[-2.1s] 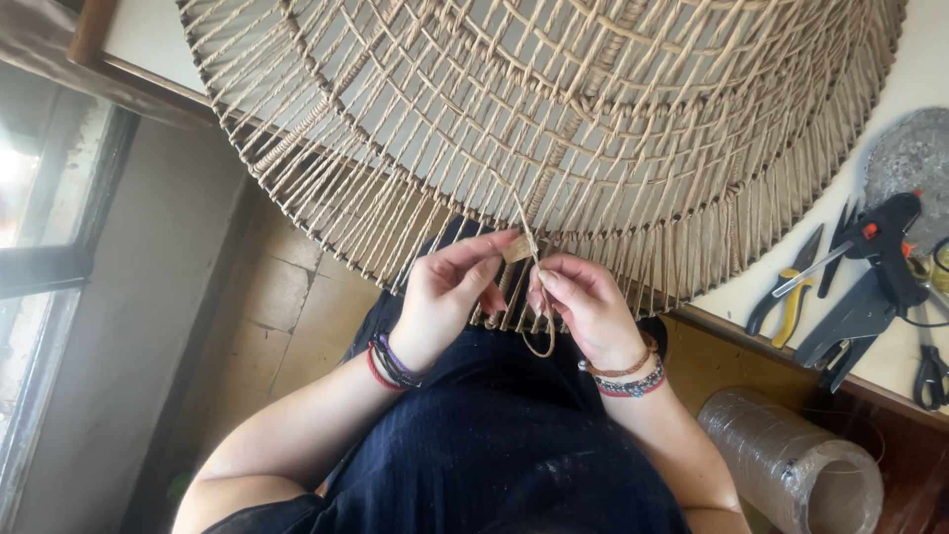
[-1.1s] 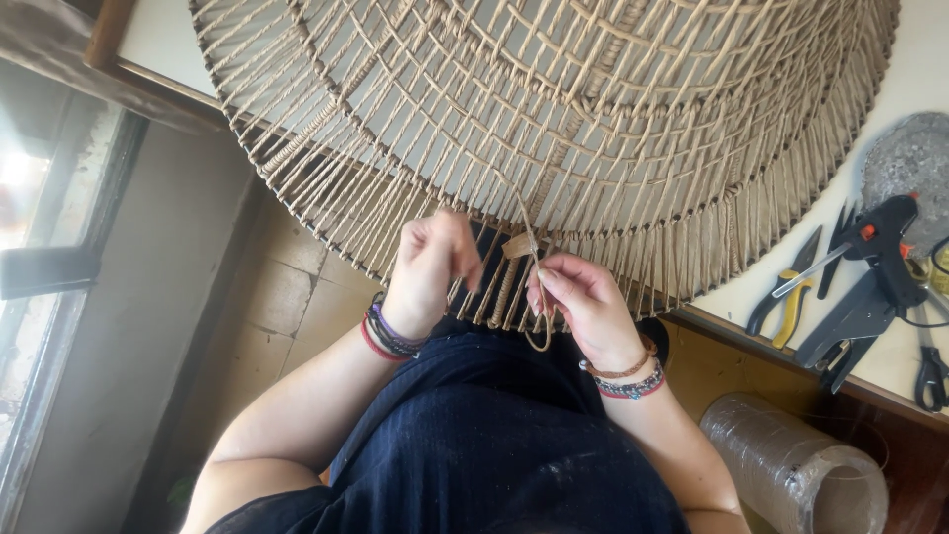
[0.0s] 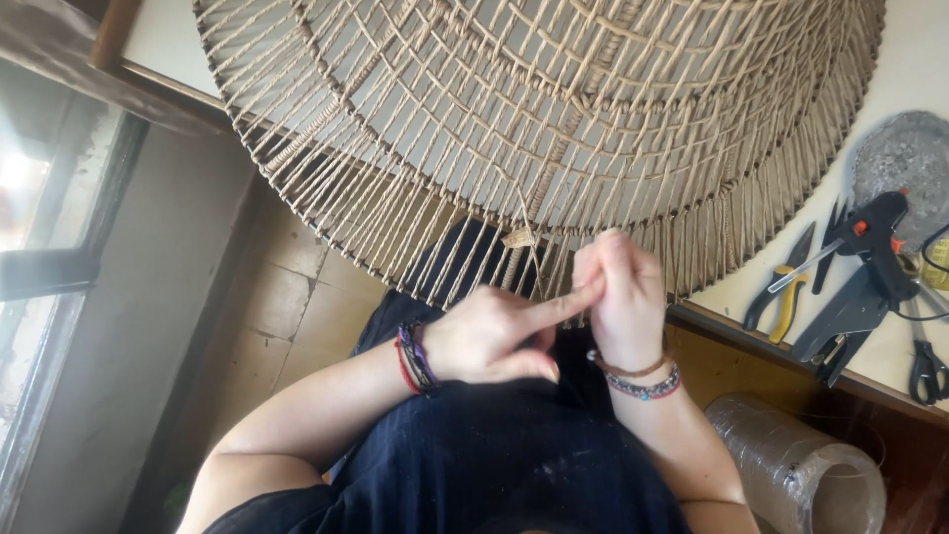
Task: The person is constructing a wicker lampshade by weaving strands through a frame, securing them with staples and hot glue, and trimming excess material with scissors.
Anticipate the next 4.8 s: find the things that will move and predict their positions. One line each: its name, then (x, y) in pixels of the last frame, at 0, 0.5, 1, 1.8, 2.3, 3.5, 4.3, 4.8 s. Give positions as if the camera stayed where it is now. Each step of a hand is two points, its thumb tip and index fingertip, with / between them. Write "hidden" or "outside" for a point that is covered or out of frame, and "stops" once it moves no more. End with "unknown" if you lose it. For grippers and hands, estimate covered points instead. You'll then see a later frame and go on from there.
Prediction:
tan wicker strand: (531, 240) (531, 244) (543, 243) (545, 227) (547, 229) (542, 239) (542, 239) (540, 246)
left hand: (558, 377)/(596, 278) (510, 248)/(507, 246) (531, 238)/(534, 237) (535, 239)/(537, 236) (535, 266)/(538, 254) (478, 295)/(608, 246) (547, 283)/(530, 275) (523, 244)/(519, 242)
right hand: (615, 229)/(587, 279) (533, 267)/(534, 267) (545, 267)/(535, 270) (548, 262)/(538, 272) (555, 266)/(546, 278) (603, 273)/(599, 265) (638, 275)/(636, 258) (545, 266)/(541, 265)

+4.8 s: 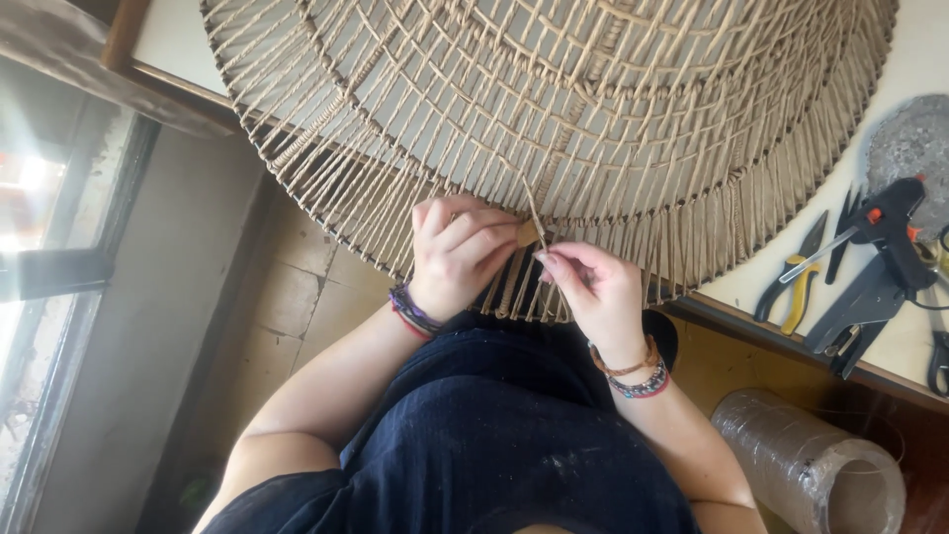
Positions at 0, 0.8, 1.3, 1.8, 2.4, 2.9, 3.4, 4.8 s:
tan wicker strand: (540, 234) (529, 207) (507, 163) (520, 162) (533, 168) (569, 174) hidden (556, 310)
black-handled scissors: (940, 344) (940, 344) (940, 344) (940, 344) (940, 344) (940, 344) (940, 344) (624, 257)
left hand: (524, 234)/(520, 231) (539, 213)/(544, 199) (495, 163)/(494, 165) (515, 149)/(499, 154) (524, 173)/(485, 96) (524, 174)/(505, 151) (599, 207)/(638, 217) (571, 259)/(557, 221)
right hand: (547, 255)/(543, 255) (578, 225)/(563, 226) (528, 173)/(557, 127) (529, 174)/(575, 129) (525, 183)/(576, 128) (646, 246)/(704, 228) (920, 379)/(935, 358) (567, 278)/(606, 247)

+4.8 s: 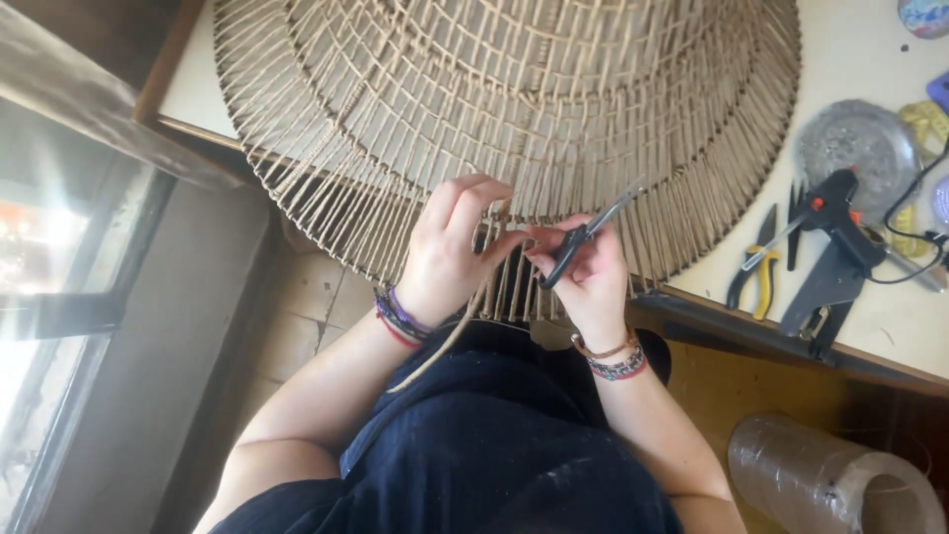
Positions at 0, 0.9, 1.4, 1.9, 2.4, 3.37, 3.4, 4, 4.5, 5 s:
tan wicker strand: (501, 237) (459, 176) (435, 174) (435, 174) (435, 174) (435, 174) (435, 174) (435, 174) (454, 175) (423, 117)
black-handled scissors: (583, 234) (600, 204) (613, 221) (622, 227) (625, 224) (650, 237) (649, 236) (630, 240) (594, 239) (542, 157)
left hand: (528, 226)/(510, 188) (490, 235)/(462, 200) (390, 184)/(465, 138) (510, 252)/(489, 173) (532, 261)/(502, 200) (397, 173)/(503, 157) (397, 170)/(502, 157) (464, 203)/(448, 144) (518, 217)/(502, 183) (485, 163)/(427, 95)
right hand: (534, 257)/(565, 225) (535, 224)/(570, 192) (551, 242)/(584, 214) (557, 249)/(593, 220) (554, 282)/(590, 225) (583, 271)/(605, 252) (583, 272)/(604, 255) (574, 274)/(587, 258) (527, 267)/(554, 227) (502, 183)/(532, 138)

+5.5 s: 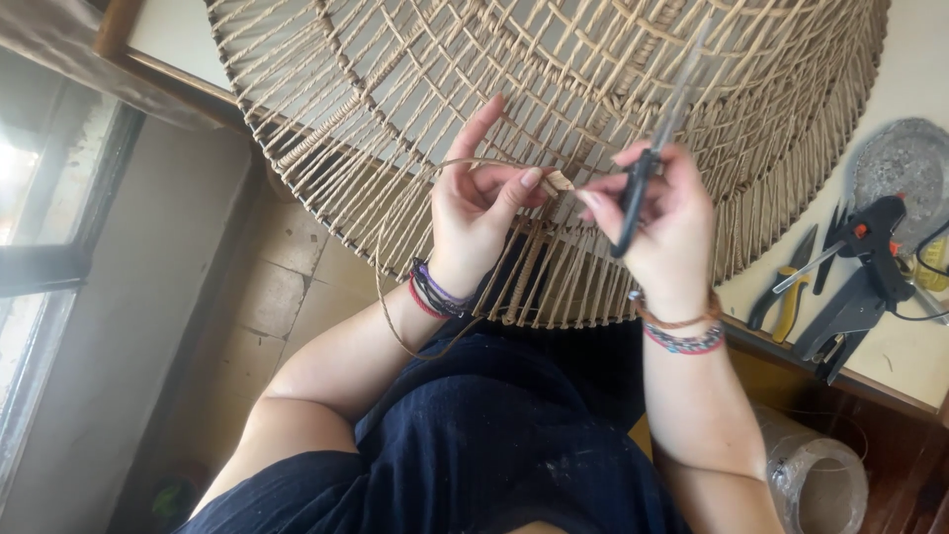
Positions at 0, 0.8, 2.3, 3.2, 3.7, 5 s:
tan wicker strand: (550, 178) (541, 179) (539, 177) (595, 224) (616, 207) (586, 223)
black-handled scissors: (651, 156) (592, 213) (611, 194) (673, 206) (695, 170) (643, 225)
left hand: (539, 179)/(496, 104) (535, 174)/(504, 117) (526, 168)/(508, 120) (562, 245)/(564, 188) (521, 224)/(512, 180) (516, 230)/(505, 167)
right hand: (586, 193)/(617, 165) (582, 281)/(625, 219) (602, 258)/(647, 199) (605, 237)/(627, 219) (625, 211)/(642, 199) (586, 250)/(608, 230)

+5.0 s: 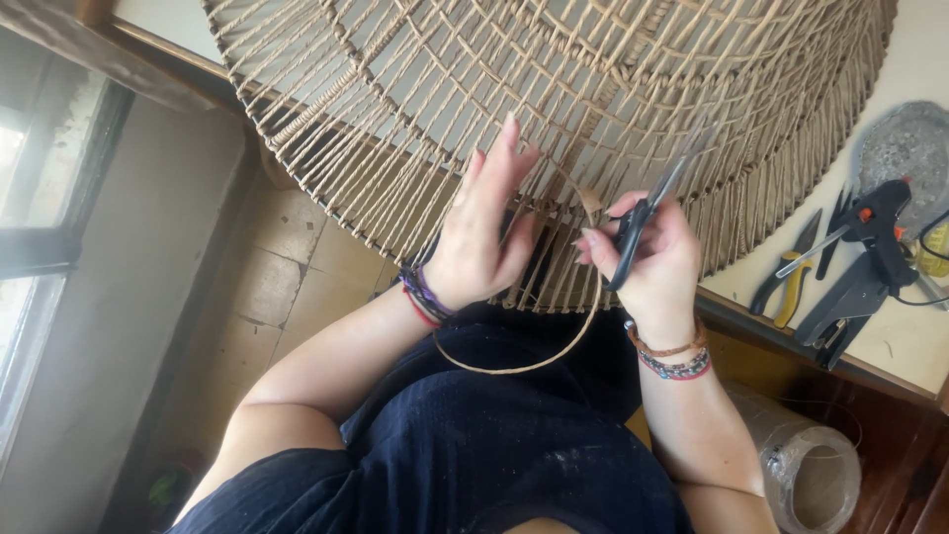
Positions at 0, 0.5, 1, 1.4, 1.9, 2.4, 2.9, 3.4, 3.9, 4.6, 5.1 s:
tan wicker strand: (590, 205) (582, 212) (591, 229) (582, 213) stops
black-handled scissors: (649, 205) (639, 218) (709, 238) (808, 274) (808, 313) (825, 275) (835, 264) (832, 259) stops
black and orange hot glue gun: (878, 217) (878, 217) (878, 217) (878, 217) (878, 217) (878, 217) (878, 217) (878, 217) (878, 217) (883, 212) outside
left hand: (519, 209)/(510, 140) (487, 189)/(546, 158) (538, 212)/(593, 195) (625, 265)/(659, 246) (760, 333)/(794, 308) (812, 343)/(824, 322) (806, 337)/(810, 326) (803, 335)/(805, 327) (806, 332)/(808, 326) (787, 320)/(792, 307) (767, 315)/(783, 284)
right hand: (590, 231)/(614, 210) (578, 240)/(609, 218) (642, 265)/(664, 242) (738, 304)/(764, 276) (782, 334)/(800, 332) (808, 302)/(826, 303) (814, 294)/(831, 290) (807, 292)/(831, 286) (861, 292)/(867, 279) (887, 260)/(912, 230) (942, 224)/outside

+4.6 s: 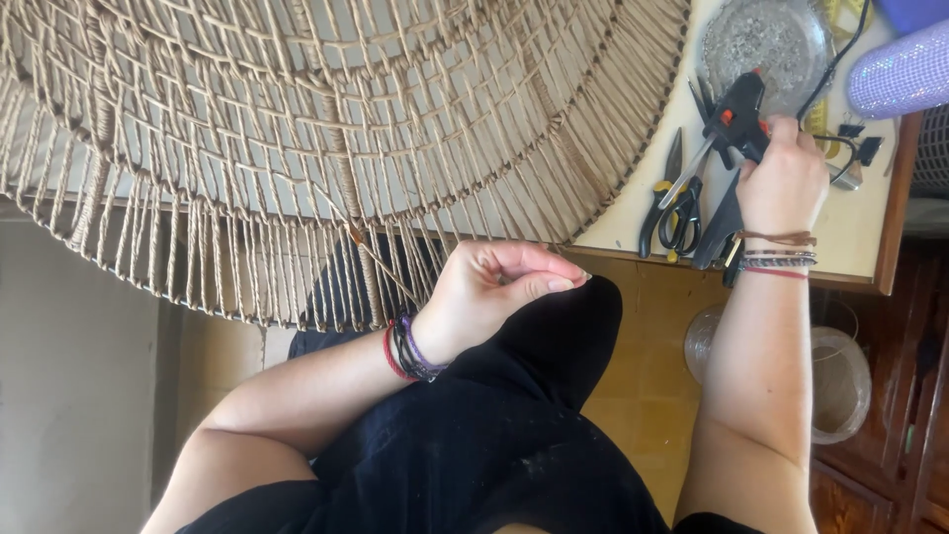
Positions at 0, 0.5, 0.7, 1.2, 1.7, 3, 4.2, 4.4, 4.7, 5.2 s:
tan wicker strand: (357, 236) (357, 236) (357, 236) (357, 236) (357, 236) (357, 236) (327, 243) (326, 238) (319, 241) (317, 242)
black and orange hot glue gun: (740, 116) (795, 82) (787, 94) (751, 335) (676, 300) (774, 303) (441, 231) (430, 229) (415, 232) (414, 229)
left hand: (567, 290)/(573, 273) (546, 290)/(556, 252) (545, 294)/(556, 255) (559, 298)/(572, 231) (563, 320)/(575, 250) (511, 307)/(508, 302) (303, 286)/(253, 234) (307, 285)/(270, 229) (296, 284)/(268, 228) (293, 288)/(266, 228)
right hand: (759, 164)/(770, 126) (790, 113)/(817, 110) (789, 105)/(818, 127) (752, 365)/(804, 332) (683, 321)/(713, 294) (756, 340)/(739, 314) (440, 260)/(439, 211) (434, 254)/(434, 210) (412, 247)/(419, 209) (407, 243)/(416, 205)

